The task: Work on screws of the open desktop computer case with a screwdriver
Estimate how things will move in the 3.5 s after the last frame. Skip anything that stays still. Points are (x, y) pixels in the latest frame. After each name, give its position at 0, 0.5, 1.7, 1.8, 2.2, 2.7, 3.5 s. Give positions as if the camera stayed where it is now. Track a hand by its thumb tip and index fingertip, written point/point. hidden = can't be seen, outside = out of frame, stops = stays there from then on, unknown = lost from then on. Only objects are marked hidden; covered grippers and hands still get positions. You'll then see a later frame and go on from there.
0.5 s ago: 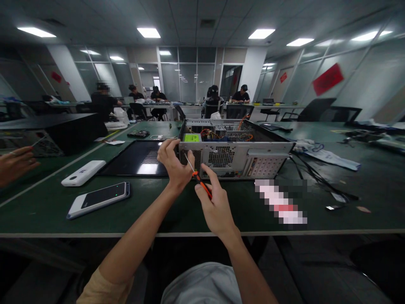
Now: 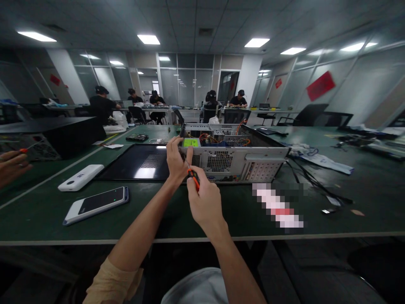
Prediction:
orange and black screwdriver: (193, 177) (192, 177) (181, 178) stops
left hand: (191, 146)/(184, 138) (188, 147)/(186, 140) (182, 148)/(190, 146) (181, 148)/(190, 147) (181, 148)/(190, 147) (181, 148)/(189, 147) (183, 150)/(189, 147)
right hand: (192, 178)/(190, 167) (191, 178)/(189, 167) (176, 182)/(170, 170) (179, 183)/(171, 169) (171, 189)/(178, 173) (169, 195)/(168, 180) (176, 193)/(171, 182)

